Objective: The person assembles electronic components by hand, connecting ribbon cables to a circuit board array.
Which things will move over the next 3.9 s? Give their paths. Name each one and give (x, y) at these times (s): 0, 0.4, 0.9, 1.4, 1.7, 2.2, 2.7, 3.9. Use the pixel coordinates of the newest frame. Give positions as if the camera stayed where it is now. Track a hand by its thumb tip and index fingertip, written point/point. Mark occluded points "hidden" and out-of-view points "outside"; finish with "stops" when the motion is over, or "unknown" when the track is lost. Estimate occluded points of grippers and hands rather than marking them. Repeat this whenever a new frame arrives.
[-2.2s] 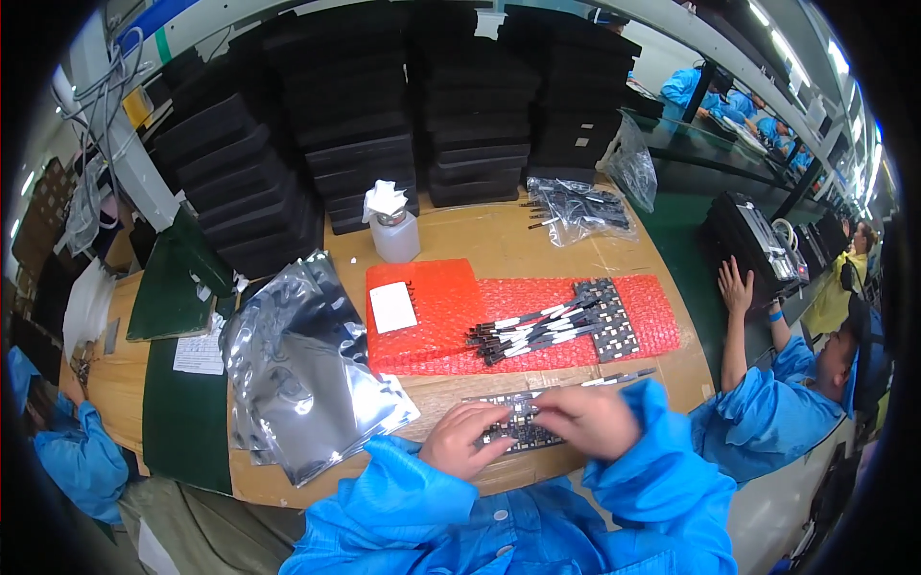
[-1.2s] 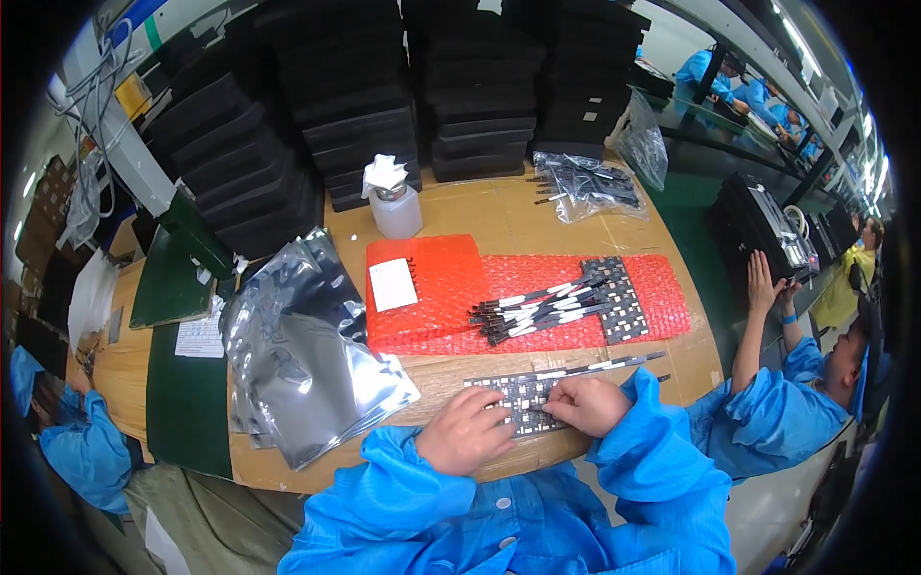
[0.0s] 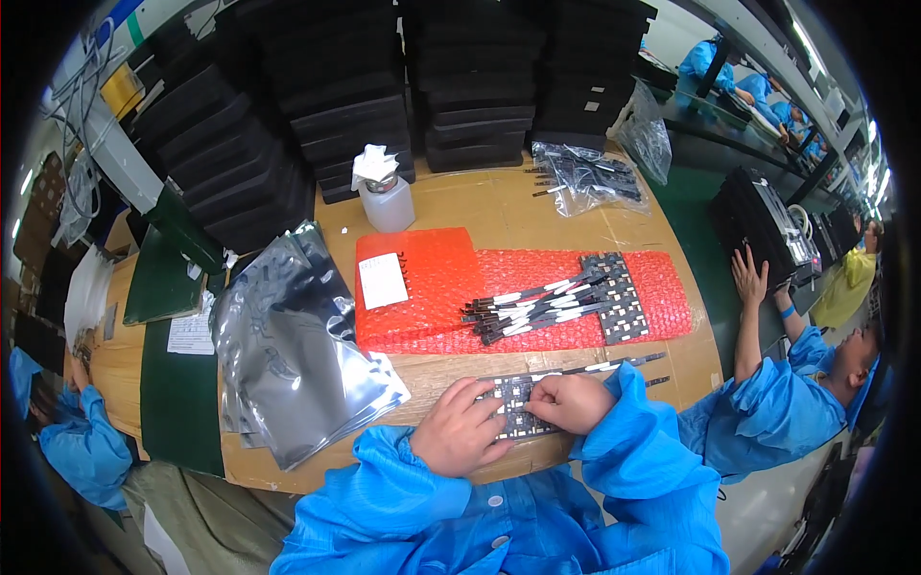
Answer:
black and white ribbon cable: (580, 402) (579, 403) (579, 403) (611, 366) (577, 393) (576, 393) (577, 391) (580, 398)
right hand: (527, 408)/(536, 405) (526, 410)/(535, 406) (526, 410)/(535, 405) (574, 396)/(575, 385) (531, 417)/(527, 406) (535, 423)/(524, 410) (535, 426)/(523, 409) (537, 431)/(525, 412)

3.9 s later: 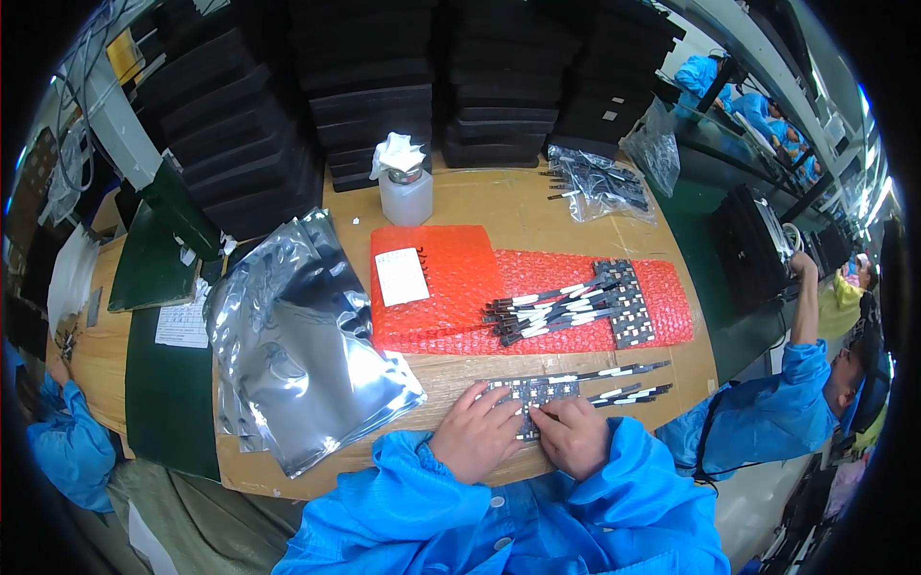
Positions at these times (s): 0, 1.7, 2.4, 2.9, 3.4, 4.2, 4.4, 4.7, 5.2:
right hand: (545, 432)/(535, 413) (544, 415)/(550, 407) (536, 412)/(537, 408) (534, 412)/(539, 409) (533, 412)/(537, 405) (533, 437)/(530, 414) (530, 434)/(528, 418) (527, 431)/(527, 417) (527, 328)/(525, 319)

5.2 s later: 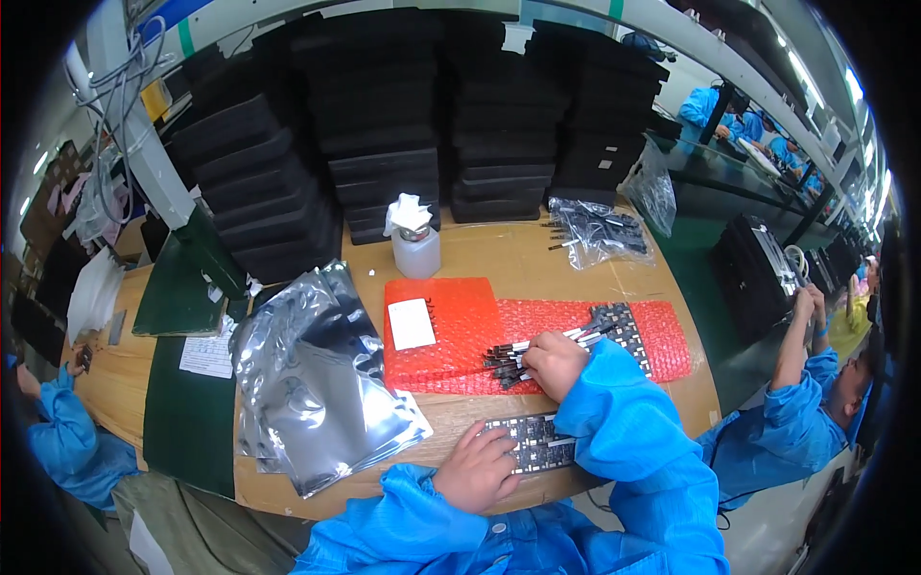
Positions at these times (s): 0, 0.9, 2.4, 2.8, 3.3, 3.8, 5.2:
black and white ribbon cable: (550, 358) (591, 400) (587, 411) (587, 410) (588, 411) hidden (573, 412)
left hand: (517, 479)/(511, 464) (504, 450)/(504, 429) (509, 464)/(508, 433) stops
right hand: (531, 370)/(529, 361) (548, 413)/(546, 403) (520, 422)/(526, 420) stops

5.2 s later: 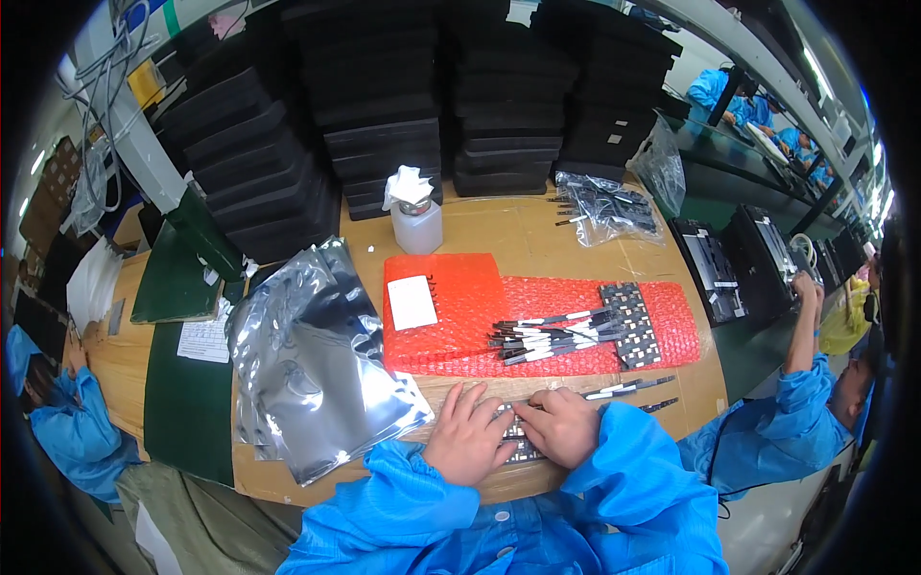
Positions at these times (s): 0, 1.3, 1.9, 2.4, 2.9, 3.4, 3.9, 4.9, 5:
black and white ribbon cable: (578, 398) (528, 438) (566, 436) (586, 423) (579, 418) (577, 425) (578, 425) (585, 424) (586, 423)
left hand: (511, 446)/(510, 414) (465, 455)/(468, 431) (485, 449)/(487, 440) (504, 447)/(507, 430) (503, 453)/(505, 437) (504, 456)/(502, 441) (505, 452)/(507, 440) (488, 435)/(491, 421) (490, 435)/(492, 422)
right hand: (525, 426)/(517, 409) (515, 448)/(519, 437) (525, 449)/(530, 436) (542, 430)/(543, 421) (527, 426)/(534, 421) (521, 435)/(530, 429) (522, 435)/(530, 430) (518, 460)/(515, 438) (521, 456)/(517, 434)

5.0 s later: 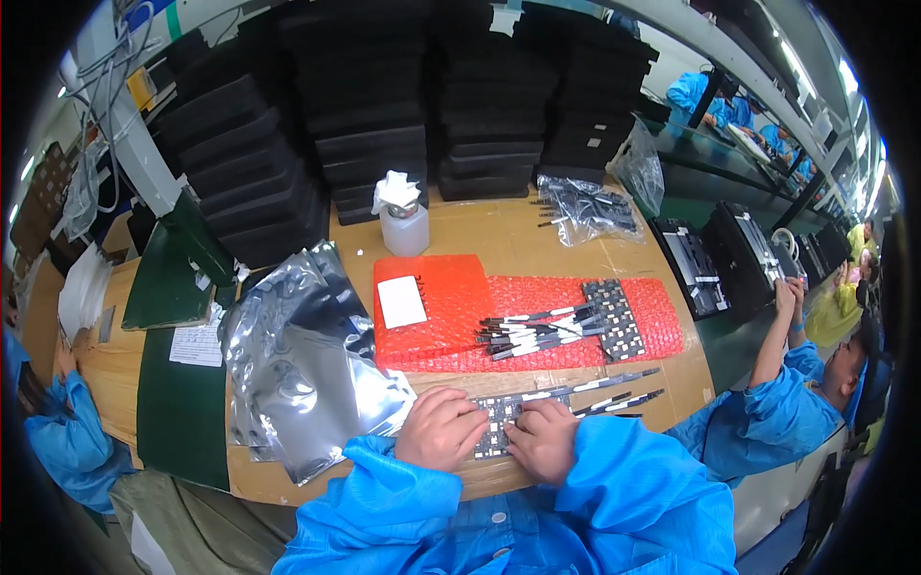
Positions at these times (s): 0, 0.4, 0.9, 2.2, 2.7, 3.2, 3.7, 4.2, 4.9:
black and white ribbon cable: hidden (543, 321) (564, 381) (561, 390) stops
black and white ribbon cable: hidden hidden hidden hidden hidden hidden (548, 333) (577, 397) (569, 408)
left hand: (481, 428)/(483, 415) (483, 427)/(483, 414) (473, 432)/(471, 415) (482, 431)/(483, 408) (481, 437)/(479, 417) (473, 430)/(474, 412) (467, 427)/(483, 406) (466, 426)/(479, 403) (475, 454)/(483, 431)
right hand: (512, 450)/(507, 427) (529, 329)/(529, 317) (512, 389)/(516, 381) (495, 420)/(488, 403) (493, 422)/(487, 406) (497, 403)/(493, 384) (522, 347)/(528, 340) (519, 415)/(525, 408) (502, 431)/(511, 425)

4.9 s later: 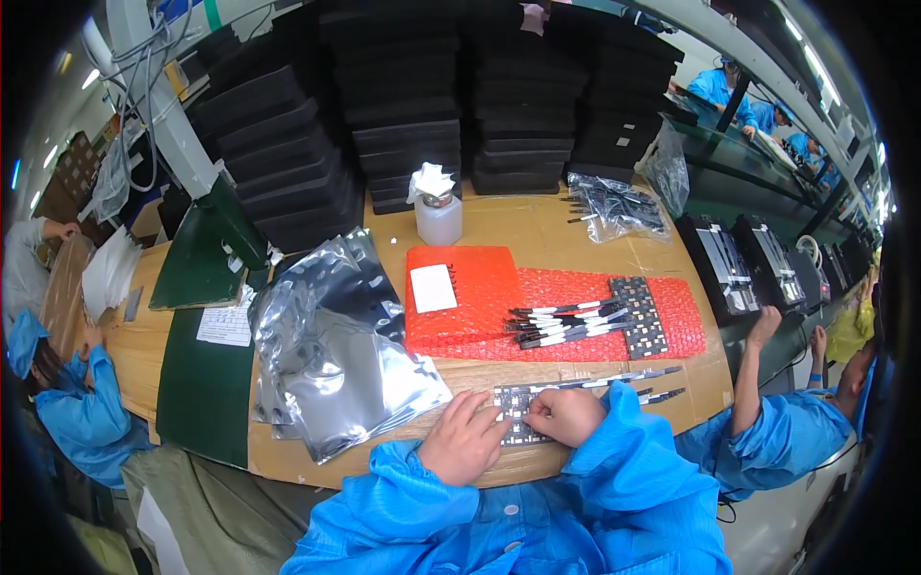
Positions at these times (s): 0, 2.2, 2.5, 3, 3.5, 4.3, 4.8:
left hand: (497, 442)/(506, 420) (499, 446)/(504, 427) (502, 449)/(506, 429) (506, 448)/(508, 428) (506, 451)/(509, 430) (499, 453)/(503, 433) (494, 390)/(479, 354)
right hand: (525, 421)/(534, 417) (532, 428)/(527, 411) (524, 440)/(519, 422) (524, 433)/(521, 424) (521, 429)/(525, 432) (542, 418)/(553, 385) (544, 403)/(549, 390)

